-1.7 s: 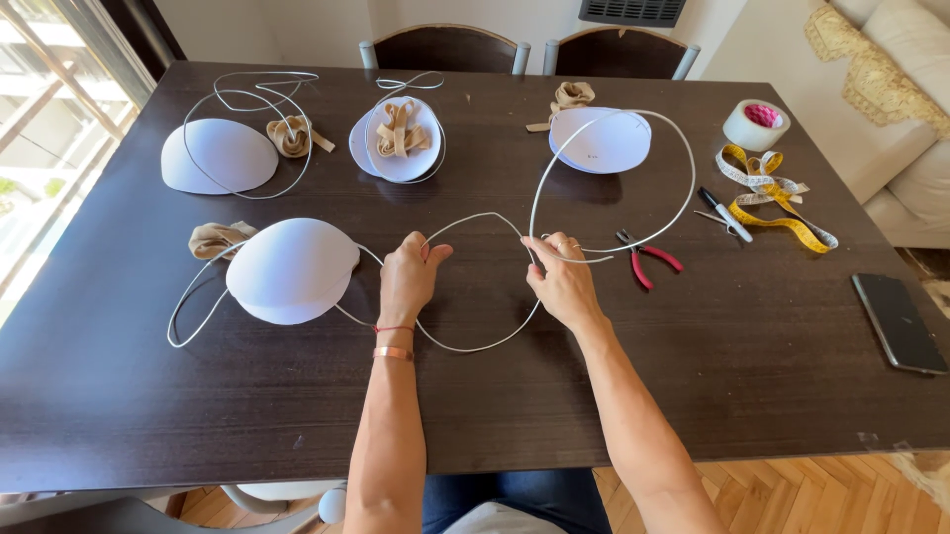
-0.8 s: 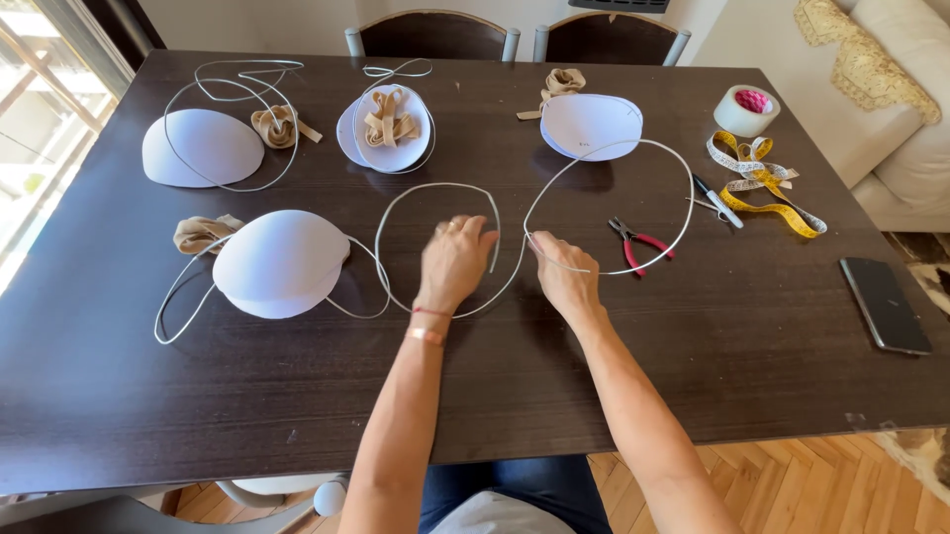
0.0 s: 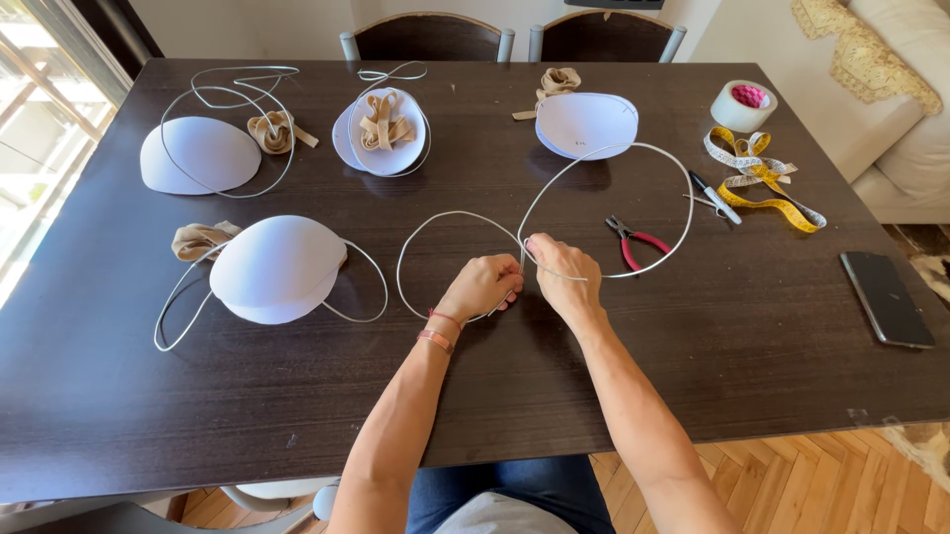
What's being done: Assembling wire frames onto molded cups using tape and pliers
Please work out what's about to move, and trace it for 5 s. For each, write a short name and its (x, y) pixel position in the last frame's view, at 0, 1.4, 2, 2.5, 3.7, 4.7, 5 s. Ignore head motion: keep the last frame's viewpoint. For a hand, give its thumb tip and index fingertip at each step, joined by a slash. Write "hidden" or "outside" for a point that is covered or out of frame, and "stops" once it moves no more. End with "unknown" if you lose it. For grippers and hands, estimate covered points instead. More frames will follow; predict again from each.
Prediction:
double-loop white wire frame: (522, 248) (447, 216) (454, 220) (467, 247) (488, 253) (482, 212) (482, 212)
roll of clear tape: (744, 105) (744, 105) (744, 105) (744, 105) (580, 214) (501, 220) (492, 214)
left hand: (516, 282)/(520, 284) (479, 232)/(485, 231) (484, 241)/(486, 240) (466, 292)/(464, 292) (499, 304)/(478, 230) (513, 281)/(489, 256) (505, 277)/(487, 258)
right hand: (534, 245)/(531, 250) (501, 265)/(492, 263) (483, 282)/(487, 285) (681, 197)/(694, 190) (647, 207)/(609, 210) (508, 262)/(538, 201) (498, 266)/(496, 234)

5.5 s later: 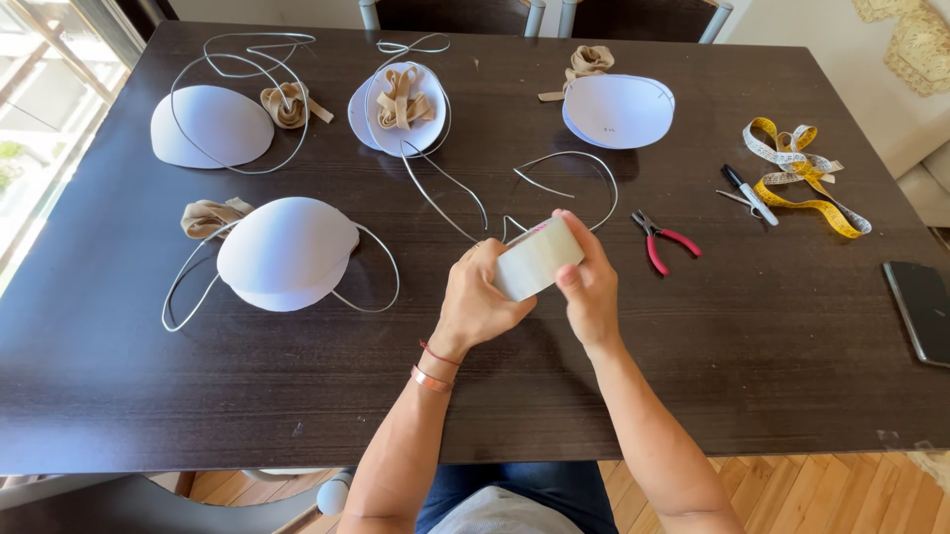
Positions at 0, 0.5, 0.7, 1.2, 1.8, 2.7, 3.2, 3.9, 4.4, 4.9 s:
roll of clear tape: (537, 258) (549, 254) (536, 263) (537, 264) (527, 314) (506, 346) (503, 345) (529, 314) (533, 322) (538, 333)
left hand: (534, 297)/(508, 267) (542, 292)/(518, 242) (548, 298)/(521, 251) (533, 302)/(512, 252) (510, 326)/(520, 282) (492, 343)/(519, 306) (491, 342)/(521, 305) (538, 336)/(540, 239) (554, 306)/(540, 275) (552, 322)/(563, 258)
right hand: (564, 270)/(567, 216) (566, 248)/(570, 221) (552, 256)/(538, 250) (554, 255)/(570, 245) (526, 315)/(546, 302) (540, 327)/(543, 322) (546, 319)/(539, 314) (565, 266)/(562, 267) (584, 253)/(583, 256) (559, 252)/(568, 244)

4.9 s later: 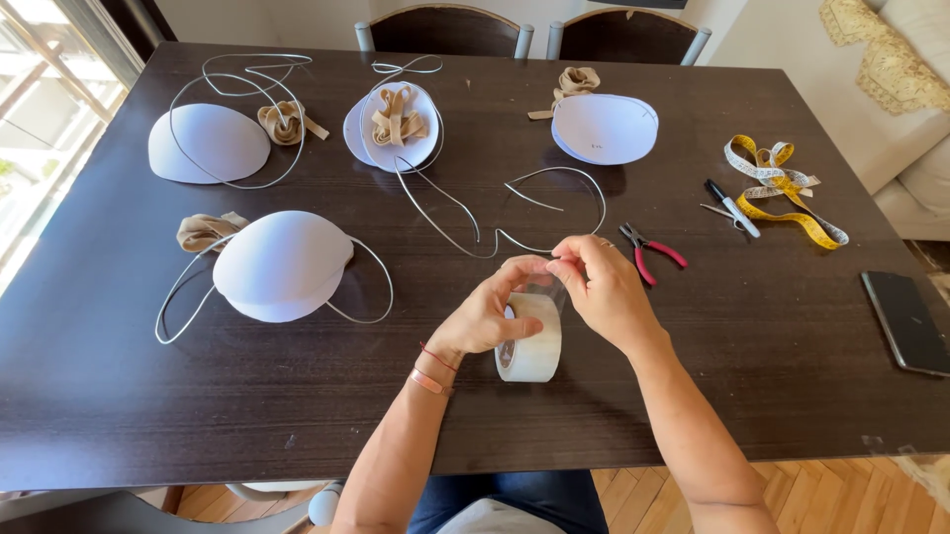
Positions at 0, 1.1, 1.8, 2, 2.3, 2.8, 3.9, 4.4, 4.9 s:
small metal scissors: (723, 214) (714, 224) hidden hidden hidden (568, 258) (585, 263) (586, 280) (571, 279)
left hand: (543, 331)/(553, 268) (520, 316)/(525, 252) (523, 306)/(524, 247) (524, 309)/(526, 249) (525, 311)/(527, 251) (525, 313)/(529, 256) (538, 296)/(535, 264) (538, 302)/(537, 274) (540, 306)/(539, 278)
right hand: (549, 262)/(557, 254) (727, 226)/(710, 224) (564, 281)/(557, 268) (549, 282)/(542, 282) (546, 288)/(534, 283) (541, 258)/(545, 264) (573, 277)/(566, 263) (603, 324)/(584, 293) (592, 321)/(582, 297)

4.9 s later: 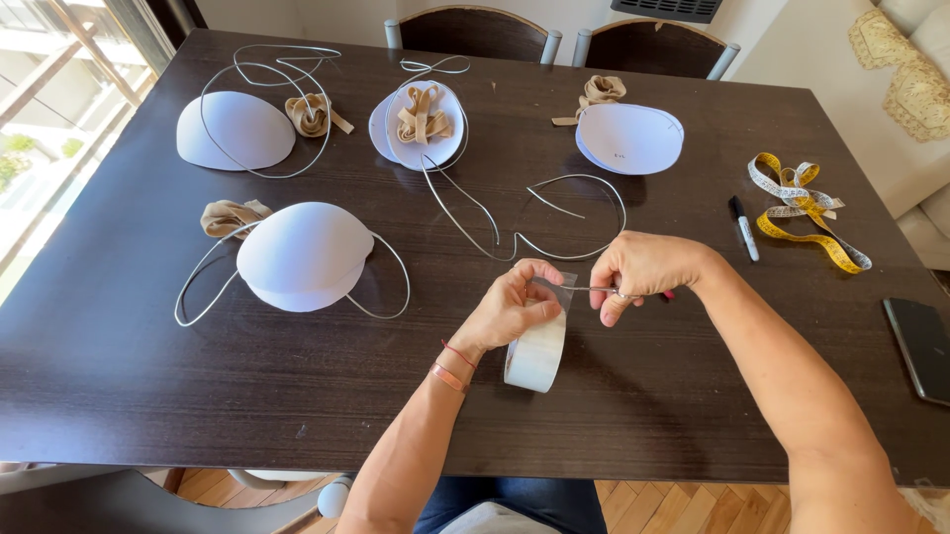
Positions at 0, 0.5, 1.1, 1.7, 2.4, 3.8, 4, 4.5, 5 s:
roll of clear tape: (536, 347) (535, 346) (536, 350) (535, 350) (536, 351) (532, 354) (534, 356) (547, 343) (577, 322)
small metal scissors: (591, 289) (593, 290) (589, 291) (574, 287) (567, 289) (727, 234) (683, 223) (599, 282) (608, 294)
left hand: (556, 314)/(557, 286) (557, 312)/(559, 284) (559, 316)/(560, 289) (559, 316)/(560, 289) (563, 314)/(567, 279) (558, 298)/(549, 246) (556, 295)/(546, 248) (557, 368)/(551, 248) (591, 361)/(560, 270)
right hand: (609, 332)/(600, 308) (606, 332)/(588, 302) (601, 332)/(583, 306) (592, 332)/(581, 306) (579, 330)/(571, 285) (685, 250)/(730, 248) (648, 229)/(680, 220) (567, 292)/(593, 274) (581, 280)/(600, 284)

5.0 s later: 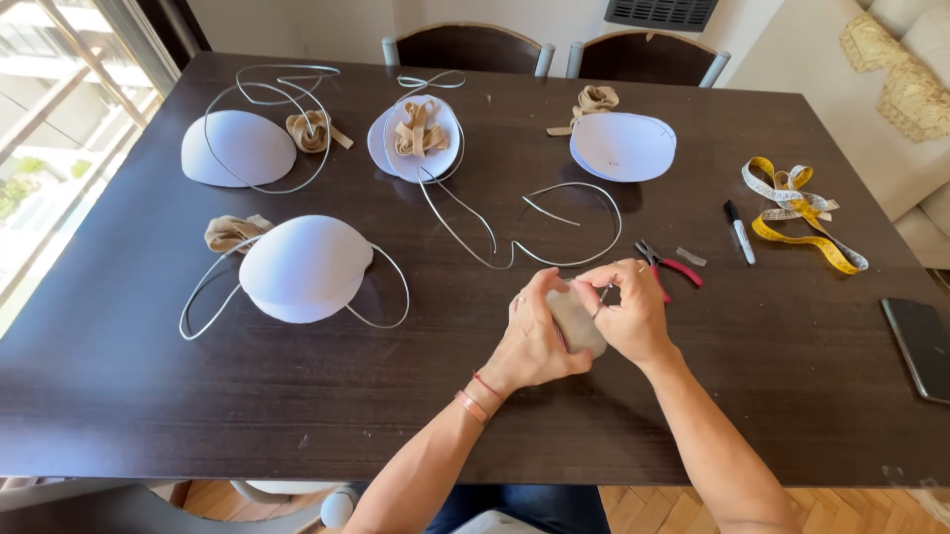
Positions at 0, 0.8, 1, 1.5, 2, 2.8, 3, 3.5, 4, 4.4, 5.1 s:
roll of clear tape: (573, 323) (516, 318) (516, 330) (515, 331) (517, 331) (518, 337) stops
small metal scissors: (603, 295) (590, 259) (579, 253) (574, 256) (562, 251) (566, 281) (566, 281) (566, 281) (571, 282) (584, 279) (570, 282)
left hand: (588, 362)/(555, 273) (521, 330)/(534, 272) (521, 343)/(527, 244) (526, 343)/(524, 243) (526, 340)/(533, 249) (527, 334)/(540, 257) (527, 332)/(540, 256) (526, 332)/(539, 256) (526, 332)/(538, 255) (533, 321)/(541, 254) (534, 322)/(540, 255)
right hand: (576, 282)/(595, 286) (553, 250)/(583, 244) (542, 257)/(572, 238) (541, 258)/(567, 233) (525, 258)/(554, 221) (583, 324)/(584, 298) (579, 332)/(573, 300) (579, 334)/(571, 299) (586, 336)/(571, 298) (602, 330)/(582, 291) (582, 333)/(567, 299)

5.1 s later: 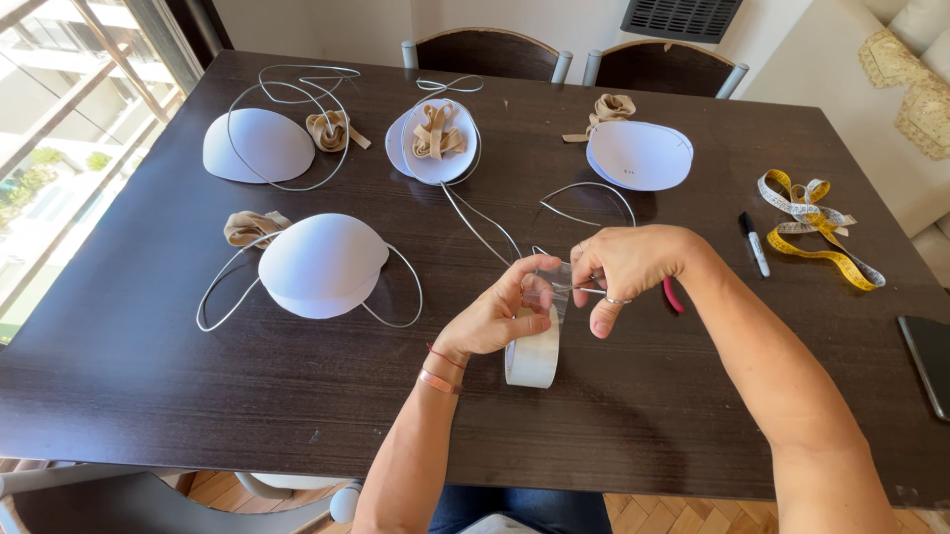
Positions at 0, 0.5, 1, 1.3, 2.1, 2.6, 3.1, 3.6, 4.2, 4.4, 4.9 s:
small metal scissors: (585, 289) (581, 284) (582, 286) (573, 288) (592, 250) (742, 206) (737, 258) (724, 270) (728, 280) (706, 248) (584, 296)
small piece of clear tape: hidden hidden hidden hidden (553, 263) (678, 219) (704, 275) (703, 285) (707, 287) stops
left hand: (547, 328)/(555, 262) (548, 329)/(557, 263) (547, 329)/(556, 263) (548, 328)/(557, 262) (549, 329)/(556, 259) (546, 321)/(546, 241) (546, 321)/(544, 242) (544, 329)/(543, 243) (545, 330)/(543, 243) (546, 329)/(542, 243) (546, 332)/(536, 239)
right hand: (596, 341)/(581, 307) (588, 335)/(581, 305) (591, 336)/(579, 302) (582, 338)/(567, 304) (555, 276)/(562, 253) (697, 223)/(702, 220) (706, 273)/(715, 275) (699, 284)/(715, 284) (714, 281)/(742, 289) (665, 242)/(689, 239) (559, 300)/(565, 301)

